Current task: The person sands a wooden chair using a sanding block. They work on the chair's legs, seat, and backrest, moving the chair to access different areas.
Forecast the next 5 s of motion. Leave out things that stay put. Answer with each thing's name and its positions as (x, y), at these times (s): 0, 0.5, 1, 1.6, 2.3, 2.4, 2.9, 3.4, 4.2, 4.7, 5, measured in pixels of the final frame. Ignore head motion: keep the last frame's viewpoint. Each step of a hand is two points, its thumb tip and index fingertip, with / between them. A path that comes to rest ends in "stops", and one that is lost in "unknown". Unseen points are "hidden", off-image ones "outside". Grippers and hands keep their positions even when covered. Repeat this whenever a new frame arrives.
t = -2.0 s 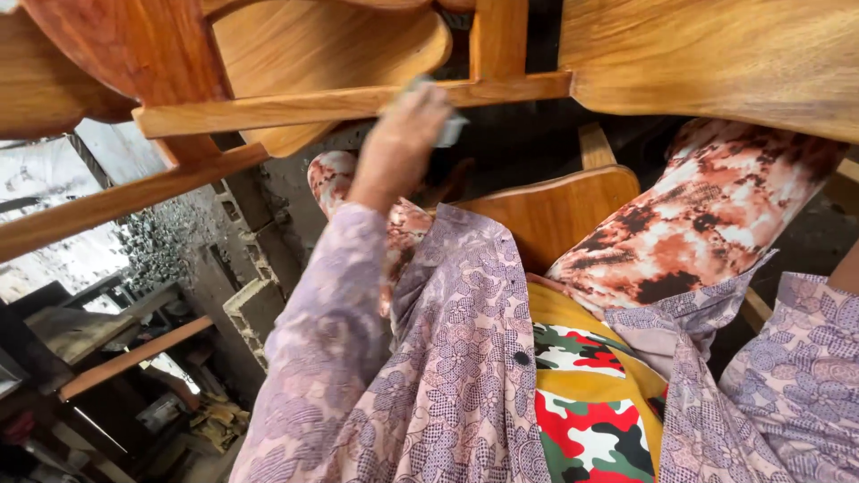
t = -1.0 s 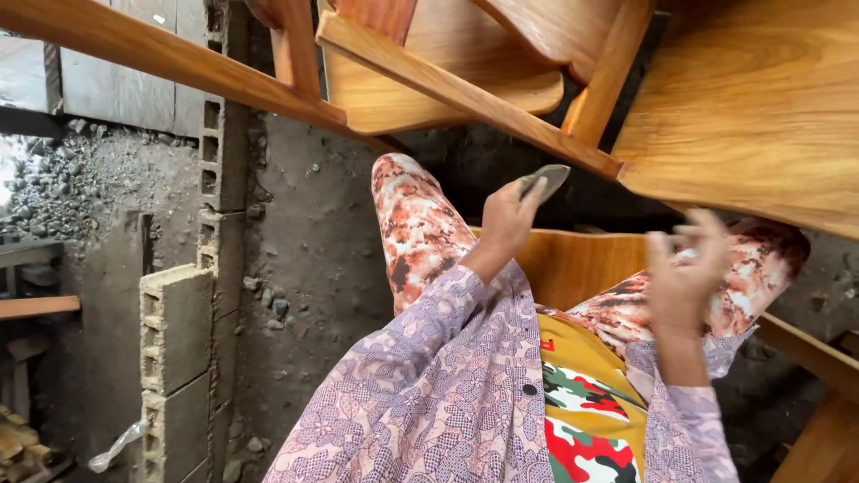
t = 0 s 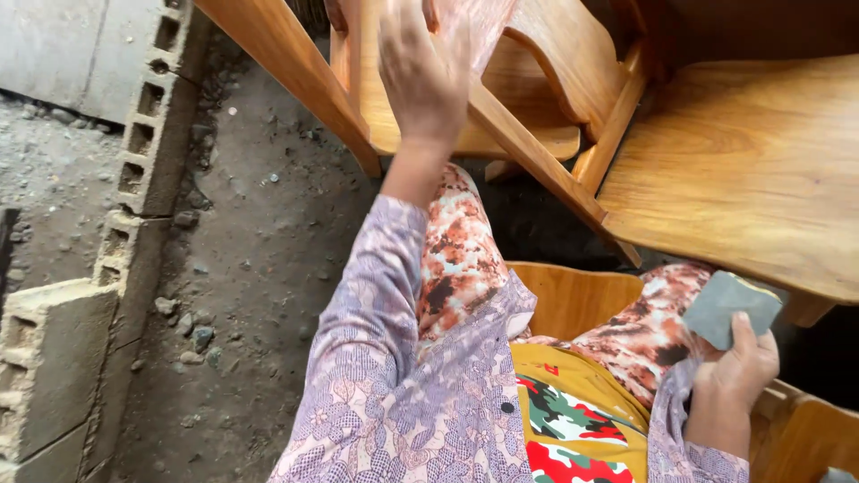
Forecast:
grey sanding block: (732, 309) (747, 320) (706, 297) (612, 161) (664, 115) (632, 142) (645, 93) (623, 140) (634, 117) (622, 152) (624, 128)
wooden chair with reddish top rail: (644, 141) (646, 138) (639, 126) (654, 107) (666, 94) (671, 82) (668, 93) (669, 83) (663, 87) (658, 100) (653, 99)
left hand: (465, 28)/outside (449, 41)/(416, 8) (441, 43)/(417, 17) (418, 35)/(418, 20) outside outside outside outside outside outside outside
right hand: (736, 313)/(744, 310) (752, 327)/(757, 332) (716, 299)/(712, 306) (614, 158)/(625, 137) (660, 132)/(661, 115) (630, 159)/(629, 145) (631, 109)/(636, 93) (616, 154)/(617, 137) (624, 133)/(627, 117) (619, 154)/(620, 148) (620, 142)/(628, 126)

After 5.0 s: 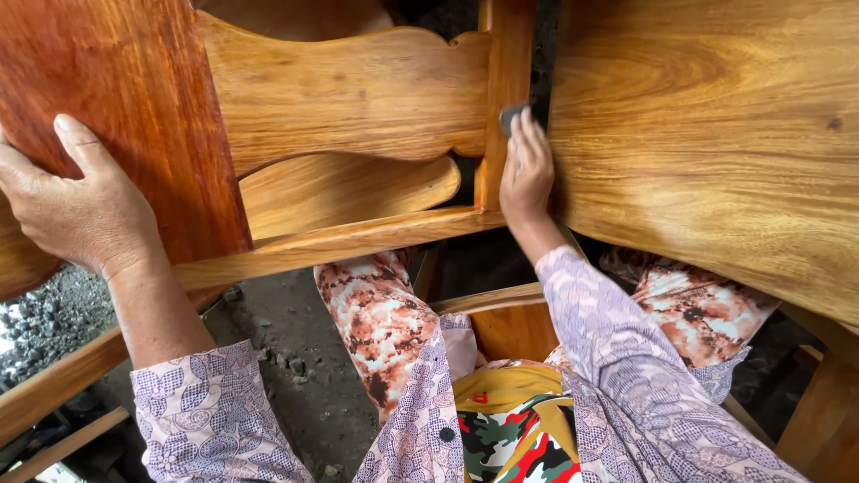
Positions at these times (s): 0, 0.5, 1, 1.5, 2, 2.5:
grey sanding block: (514, 121) (515, 139) outside (507, 128) (519, 35) (521, 50)
left hand: (60, 120)/outside (61, 116)/(21, 128) (79, 127)/(31, 130) (77, 126)/(9, 127) (79, 122)/(15, 123) unknown
right hand: (516, 140)/(518, 116) (510, 163)/(514, 135) (525, 17)/outside (508, 147)/(506, 121) (515, 65)/(514, 33) (517, 77)/(515, 48)

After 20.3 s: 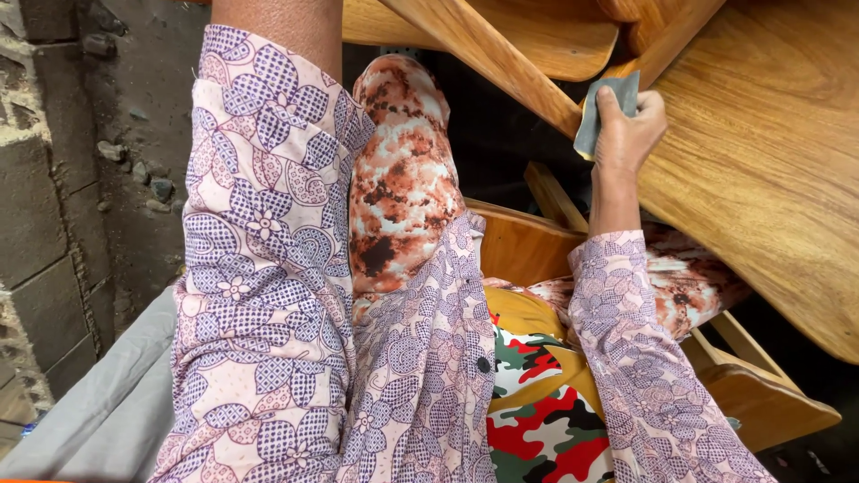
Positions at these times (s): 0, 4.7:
grey sanding block: (604, 114) (704, 120)
right hand: (604, 89)/(623, 103) (715, 97)/(727, 117)

